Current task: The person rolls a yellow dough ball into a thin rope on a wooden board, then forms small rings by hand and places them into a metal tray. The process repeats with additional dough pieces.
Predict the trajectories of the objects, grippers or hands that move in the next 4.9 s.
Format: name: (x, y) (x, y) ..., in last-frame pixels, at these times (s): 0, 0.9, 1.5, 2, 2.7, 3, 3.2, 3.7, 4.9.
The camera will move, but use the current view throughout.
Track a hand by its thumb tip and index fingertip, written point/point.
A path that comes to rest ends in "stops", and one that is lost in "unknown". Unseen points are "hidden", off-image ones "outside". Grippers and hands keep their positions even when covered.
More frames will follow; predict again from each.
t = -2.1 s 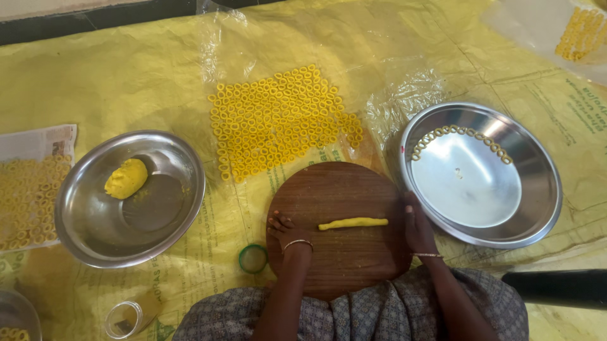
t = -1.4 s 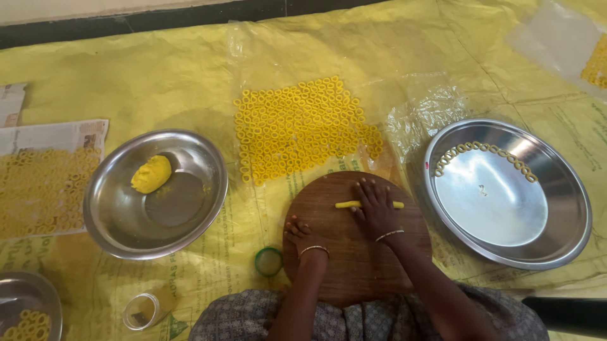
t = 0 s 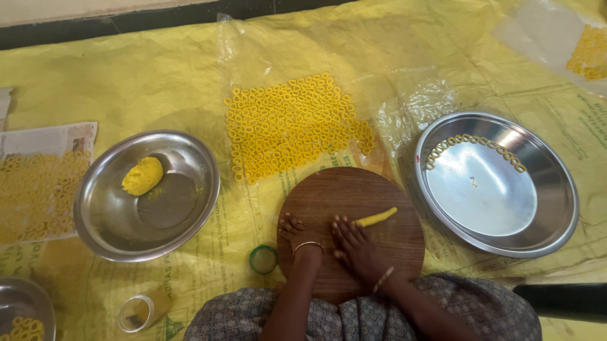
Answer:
yellow dough rope: (368, 221) (364, 207) (366, 211) (365, 220) (362, 206) (363, 220) (364, 210) (364, 209) (363, 221)
left hand: (314, 254)/(303, 233) (311, 249)/(305, 228) (316, 246)/(303, 228) (317, 241)/(302, 223) (316, 240)/(303, 226) (318, 251)/(310, 234) (315, 247)/(304, 232) (314, 243)/(300, 224) (328, 256)/(306, 233)
right hand: (335, 252)/(335, 224) (319, 225)/(319, 199) (329, 240)/(326, 214) (330, 254)/(326, 227) (321, 227)/(317, 202) (331, 252)/(328, 227) (327, 227)/(325, 203) (327, 228)/(328, 203) (325, 253)/(323, 226)

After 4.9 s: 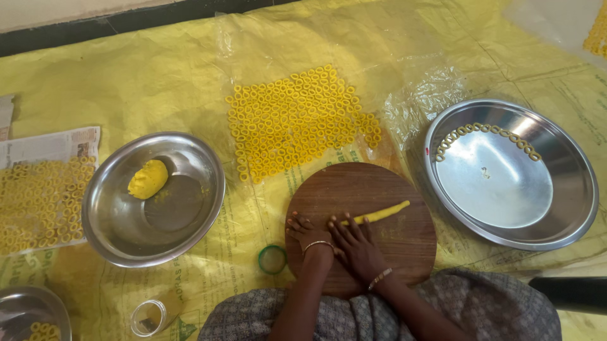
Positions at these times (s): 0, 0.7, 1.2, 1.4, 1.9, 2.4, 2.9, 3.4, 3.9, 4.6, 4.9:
yellow dough rope: (371, 217) (374, 207) (377, 207) (379, 220) (382, 222) (381, 218) (382, 218) (382, 214) stops
left hand: (336, 253)/(313, 230) (322, 244)/(308, 226) (322, 244)/(309, 228) (317, 245)/(306, 223) (321, 243)/(307, 223) (318, 241)/(304, 219) (321, 249)/(307, 225) (319, 246)/(305, 223) (324, 241)/(307, 219) (321, 249)/(308, 225) (318, 250)/(306, 226)
right hand: (334, 251)/(330, 224) (335, 229)/(334, 203) (339, 226)/(341, 201) (344, 250)/(346, 222) (347, 251)/(351, 222) (348, 249)/(352, 220) (350, 244)/(355, 215) (352, 241)/(358, 212) (356, 237)/(360, 210) (358, 220)/(362, 195) (359, 228)/(365, 201)

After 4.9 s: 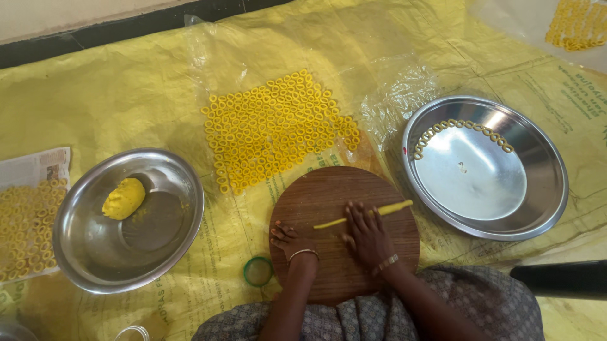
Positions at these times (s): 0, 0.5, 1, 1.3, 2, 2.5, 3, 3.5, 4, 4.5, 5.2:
left hand: (305, 258)/(292, 234) (310, 252)/(290, 230) (306, 256)/(292, 231) (306, 254)/(292, 230) (307, 253)/(291, 231) (309, 254)/(292, 231) (307, 253)/(292, 233) (310, 254)/(297, 234) (304, 255)/(293, 233) (309, 253)/(296, 223) (329, 225)/(327, 222)
right hand: (342, 234)/(346, 206) (347, 234)/(353, 207) (347, 228)/(354, 201) (354, 251)/(361, 220) (341, 227)/(341, 200) (337, 229)/(337, 202) (338, 248)/(336, 220) (336, 259)/(336, 228) (331, 257)/(331, 226) (349, 236)/(352, 208) (354, 241)/(354, 223)

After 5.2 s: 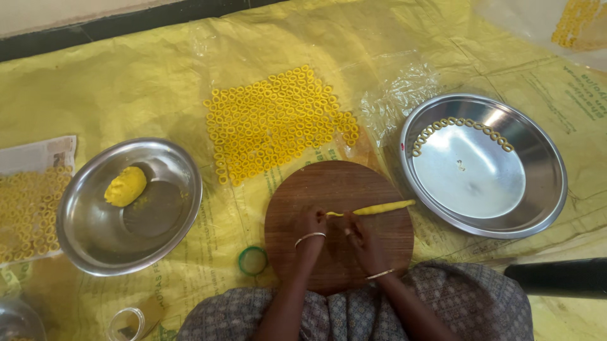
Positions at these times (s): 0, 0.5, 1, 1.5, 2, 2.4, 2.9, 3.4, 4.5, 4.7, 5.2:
left hand: (324, 216)/(321, 213) (332, 210)/(333, 218) (335, 213)/(336, 214) (336, 211)/(337, 212) (338, 210)/(338, 213) (338, 214)/(336, 210) (332, 220)/(337, 209) (316, 220)/(316, 214) (322, 217)/(323, 217) (316, 218)/(317, 218) (316, 218)/(316, 212)
right hand: (347, 231)/(347, 214) (345, 230)/(342, 225) (351, 217)/(352, 208) (347, 218)/(343, 213) (346, 221)/(345, 216) (352, 217)/(348, 205) (343, 226)/(341, 217) (337, 226)/(339, 222) (354, 210)/(347, 214) (351, 213)/(348, 215) (358, 224)/(355, 222)

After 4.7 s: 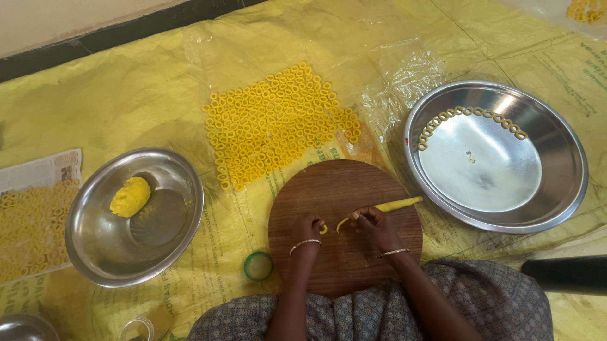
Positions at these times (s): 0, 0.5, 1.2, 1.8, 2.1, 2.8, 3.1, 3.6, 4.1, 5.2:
left hand: (320, 221)/(321, 221) (319, 221)/(320, 215) (333, 229)/(333, 224) (332, 230)/(333, 225) (339, 227)/(337, 223) (342, 223)/(344, 222) (337, 219)/(337, 216) (348, 224)/(349, 212) (355, 213)/(354, 213) (357, 213)/(356, 211)
right hand: (356, 215)/(353, 217) (363, 227)/(360, 224) (365, 234)/(362, 228) (365, 232)/(365, 225) (358, 228)/(358, 222) (350, 226)/(350, 218) (368, 217)/(367, 209) (371, 228)/(368, 220) (355, 231)/(361, 219) (366, 223)/(367, 217)

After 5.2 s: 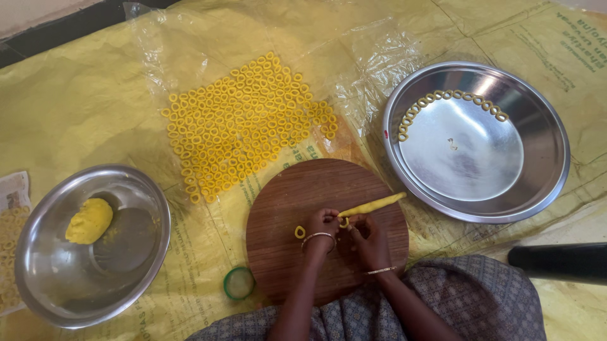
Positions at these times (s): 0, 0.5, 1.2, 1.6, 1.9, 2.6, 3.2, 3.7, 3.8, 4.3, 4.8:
small yellow dough ring: (343, 223) (342, 221) (333, 216) (328, 212) (329, 221) (331, 241) (330, 241) (332, 240) (332, 240) (332, 237) (325, 237)
left hand: (340, 217)/(338, 214) (337, 213)/(340, 215) (341, 215)/(338, 213) (329, 212)/(325, 209) (325, 220)/(326, 214) (325, 239)/(326, 231) (325, 238)/(322, 228) (322, 234)/(327, 232) (324, 236)/(326, 231) (329, 239)/(325, 231) (323, 237)/(321, 232)
right hand: (350, 228)/(351, 221) (349, 225)/(349, 217) (349, 223)/(345, 207) (343, 225)/(342, 214) (341, 228)/(339, 217) (337, 238)/(332, 233) (335, 235)/(333, 229) (338, 233)/(334, 230) (338, 234)/(334, 231) (338, 233)/(334, 229) (332, 236)/(331, 230)

